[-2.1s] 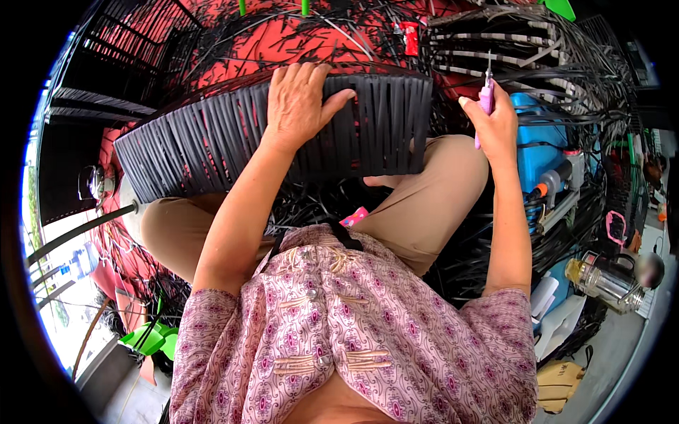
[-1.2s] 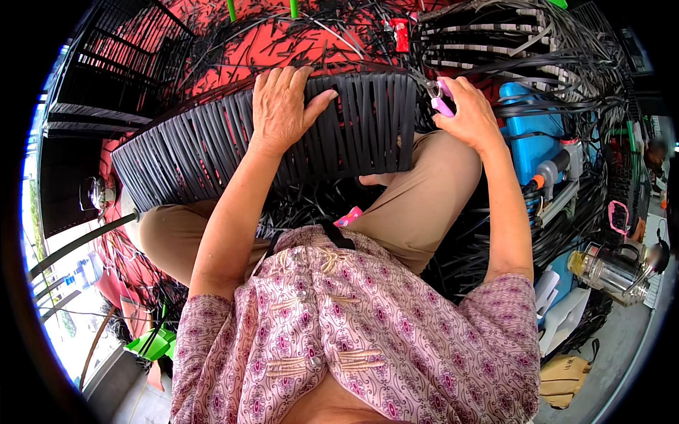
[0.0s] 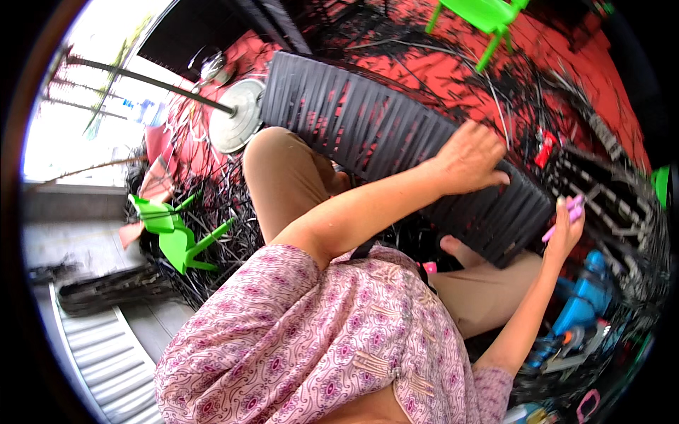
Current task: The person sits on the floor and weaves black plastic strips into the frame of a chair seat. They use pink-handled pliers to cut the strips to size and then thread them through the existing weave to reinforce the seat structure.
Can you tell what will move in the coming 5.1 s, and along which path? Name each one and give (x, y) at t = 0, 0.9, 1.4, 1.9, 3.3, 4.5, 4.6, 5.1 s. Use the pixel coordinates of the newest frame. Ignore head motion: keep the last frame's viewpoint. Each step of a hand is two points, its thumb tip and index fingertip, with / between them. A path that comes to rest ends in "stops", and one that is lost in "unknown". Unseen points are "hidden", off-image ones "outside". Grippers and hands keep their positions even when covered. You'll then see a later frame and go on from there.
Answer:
black woven chair frame: (403, 138) (419, 118) (425, 98) (439, 106) (442, 122) (439, 105) (448, 108) (421, 86)
pink-handled pliers: (571, 210) (584, 182) (587, 163) (583, 159) (581, 173) outside hidden hidden
left hand: (502, 182)/(497, 154) (276, 79)/(276, 85) (330, 85)/(322, 90) (401, 134)/(385, 121) (467, 201)/(470, 181) (477, 114)/(475, 88) (484, 122)/(481, 95) (492, 119)/(482, 83)
right hand: (563, 202)/(573, 197) (578, 158)/(572, 168) (583, 146)/(577, 164) (579, 143)/(577, 153) (567, 148)/(559, 160) outside outside (593, 329)/(610, 331)

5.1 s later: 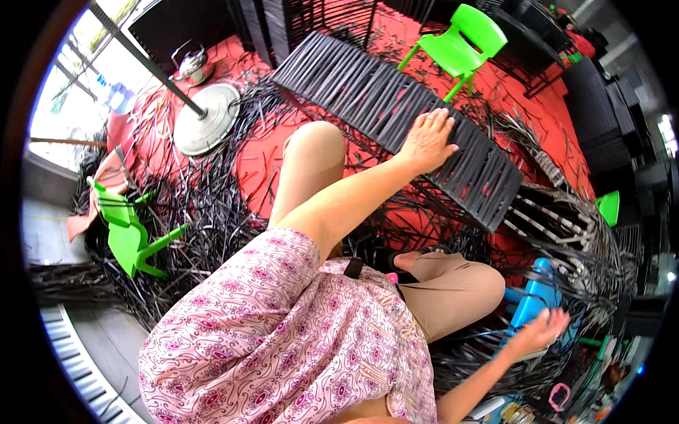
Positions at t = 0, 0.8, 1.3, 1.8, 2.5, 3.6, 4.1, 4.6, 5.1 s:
black woven chair frame: (401, 114) (419, 91) (431, 93) (433, 92) (426, 84) (458, 85) (455, 80) (461, 85) (456, 85)
left hand: (456, 148)/(451, 118) (487, 114)/(473, 101) (494, 108)/(479, 97) (495, 102)/(481, 95) (493, 103)/(480, 98) (284, 178)/(286, 175) (220, 319)/(222, 320) (230, 326)/(228, 332) (216, 316)/(225, 319)
right hand: (550, 313)/(567, 314) (519, 153)/(529, 167) (522, 147)/(527, 157) (525, 147)/(529, 157) (523, 147)/(529, 157) (528, 157)/(533, 168) (499, 192)/(494, 204) (497, 197)/(491, 209) (497, 212)/(490, 222)

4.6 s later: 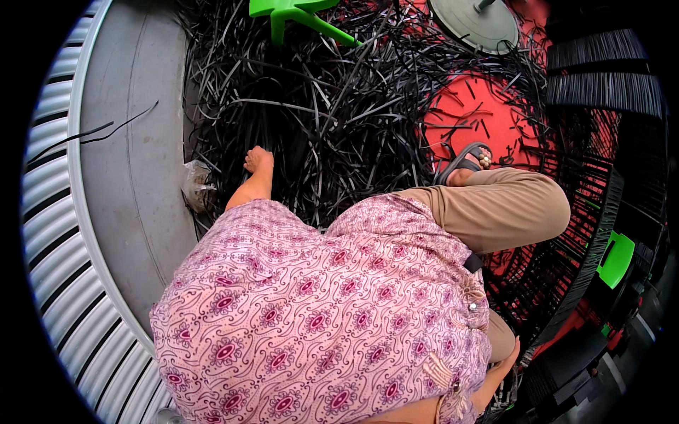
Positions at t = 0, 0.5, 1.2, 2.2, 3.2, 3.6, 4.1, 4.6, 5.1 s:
black woven chair frame: (584, 265) (582, 258) (578, 245) stops
long black plastic strips: hidden (270, 147) outside (488, 181) (518, 356) (501, 390) outside (485, 364) (504, 348)
left hand: (269, 152)/(260, 153) (270, 133)/(273, 143) outside (471, 81)/(462, 88) (493, 348)/(476, 340) (474, 378)/(458, 365) outside (536, 337)/(527, 332) (571, 269)/(558, 262)
right hand: (517, 339)/(505, 336) (504, 340)/(493, 336) (509, 339)/(501, 338) (542, 369)/(540, 367) (560, 373)/(563, 368) (542, 410)/(545, 405) outside (536, 360)/(534, 355) (529, 344)/(527, 343)

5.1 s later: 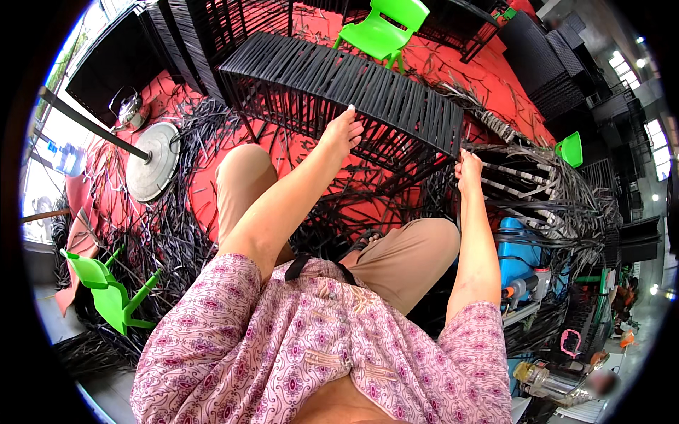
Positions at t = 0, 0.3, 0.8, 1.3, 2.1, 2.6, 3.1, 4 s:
black woven chair frame: (348, 90) (347, 112) (299, 173) (281, 183) stops
long black plastic strips: (460, 185) (461, 209) (435, 255) (418, 268) (358, 234) (441, 226) (384, 268) (378, 253)
left hand: (352, 106)/(354, 118) (327, 133)/(335, 148) (275, 203)/(289, 215) (249, 215)/(259, 226) (332, 211)/(343, 212) (376, 207)/(388, 202) (384, 269)/(393, 267) (367, 251)/(377, 241)
right hand: (464, 149)/(462, 152) (453, 195)/(451, 203) (405, 273)/(400, 273) (380, 285)/(380, 286) (390, 235)/(385, 219) (520, 244)/(522, 224) (382, 274)/(385, 256) (382, 260)/(369, 263)

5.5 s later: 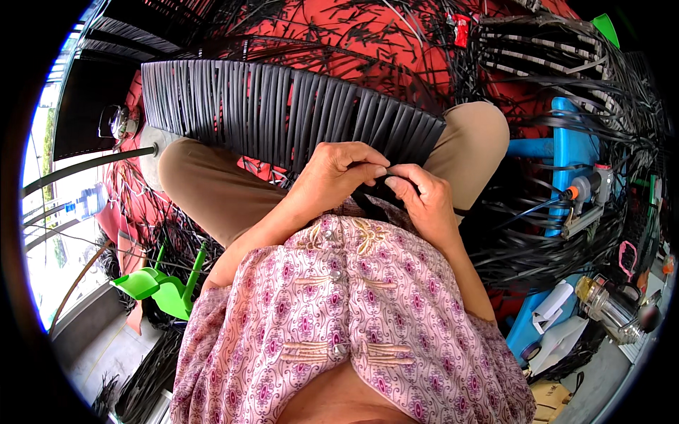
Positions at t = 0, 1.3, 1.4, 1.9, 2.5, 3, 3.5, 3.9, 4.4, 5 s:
long black plastic strips: (386, 175) (402, 176) (409, 165) (443, 128) (431, 134) (420, 140) (433, 135) (434, 119) (412, 122) (414, 128)
left hand: (379, 170)/(384, 165) (395, 171)/(401, 161) (384, 146)/(392, 137) (353, 79)/(348, 70) (340, 93)/(331, 85) (333, 105)/(323, 95) (353, 84)/(349, 67) (408, 119)/(412, 99) (412, 108)/(411, 99) (392, 106)/(397, 98)
right hand: (390, 180)/(394, 176) (409, 179)/(409, 182) (419, 169)/(416, 172) (450, 135)/(437, 138) (436, 136)/(425, 141) (424, 145)/(413, 149) (443, 140)/(433, 143) (444, 131)/(437, 135) (418, 127)/(413, 132) (425, 134)/(422, 141)

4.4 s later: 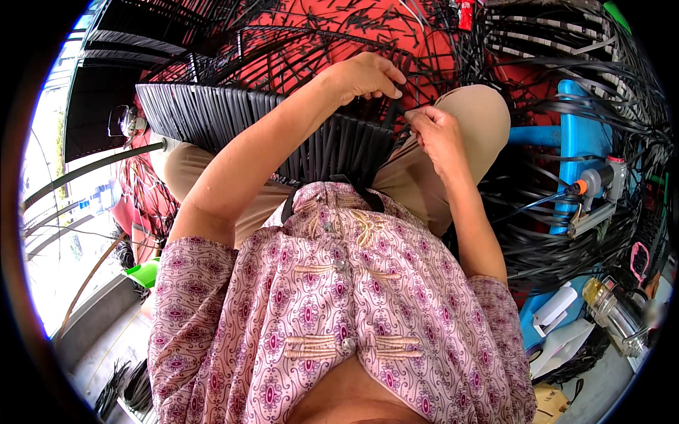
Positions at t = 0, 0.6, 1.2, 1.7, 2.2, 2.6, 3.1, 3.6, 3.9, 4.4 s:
long black plastic strips: (403, 109) (404, 115) (407, 119) (412, 124) (398, 118) (404, 122) (396, 121) (399, 122) (393, 119) (413, 125)
left hand: (401, 95)/(402, 85) (379, 93)/(385, 85) (360, 90)/(374, 91) (340, 90)/(350, 87) (320, 83)/(335, 80) (306, 86)/(316, 81) (291, 73)/(305, 73) (277, 74)/(287, 73) (269, 72)/(284, 74) (255, 70)/(266, 69)
right hand: (409, 114)/(406, 120) (415, 121)/(414, 129) (421, 124)/(420, 131) (428, 129)/(428, 134) (413, 119)/(413, 124) (423, 128)/(424, 134) (408, 120)/(409, 128) (415, 123)/(415, 130) (404, 118)/(405, 124) (432, 128)/(431, 139)

